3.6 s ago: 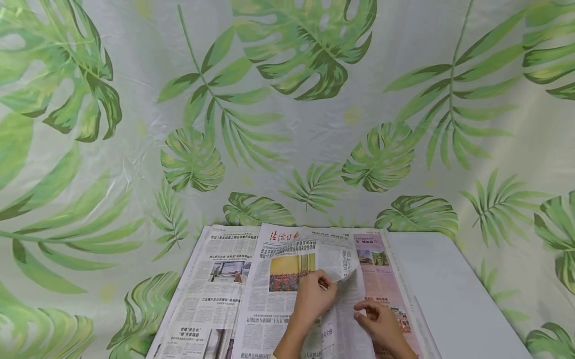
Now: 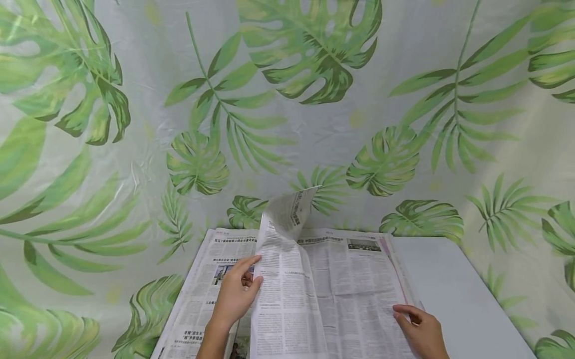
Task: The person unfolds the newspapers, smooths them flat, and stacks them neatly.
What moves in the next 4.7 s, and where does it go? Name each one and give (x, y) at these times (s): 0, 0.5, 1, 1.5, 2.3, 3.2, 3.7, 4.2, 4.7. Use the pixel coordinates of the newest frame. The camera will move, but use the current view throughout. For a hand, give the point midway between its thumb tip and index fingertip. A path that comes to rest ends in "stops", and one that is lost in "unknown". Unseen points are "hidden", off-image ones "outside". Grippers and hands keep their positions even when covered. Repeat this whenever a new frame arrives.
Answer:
newspaper with red masthead: (320, 298) (312, 299) (304, 298) (297, 298) (292, 297) (291, 297) (294, 299) (298, 299) (299, 300)
left hand: (267, 266) (256, 271) (242, 276) (231, 280) (208, 290) (187, 307) (177, 316) (177, 320) (178, 325)
right hand: (395, 308) (399, 308) (402, 308) (406, 309) (410, 312) (411, 315) (416, 318) (423, 323) (425, 326)

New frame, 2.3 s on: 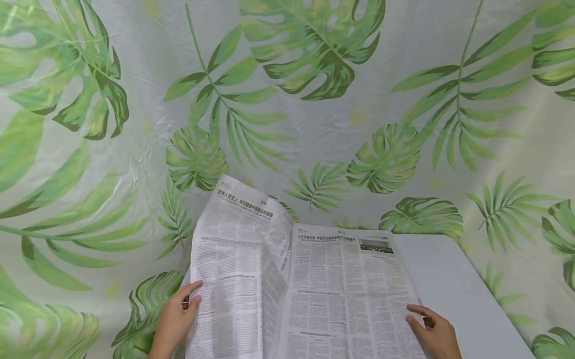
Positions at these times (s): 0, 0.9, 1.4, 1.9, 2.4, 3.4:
left hand: (207, 287) (186, 304) (177, 312) (176, 316) (178, 321) (174, 325)
right hand: (409, 309) (410, 312) (414, 315) (422, 320) (423, 323) (424, 317)

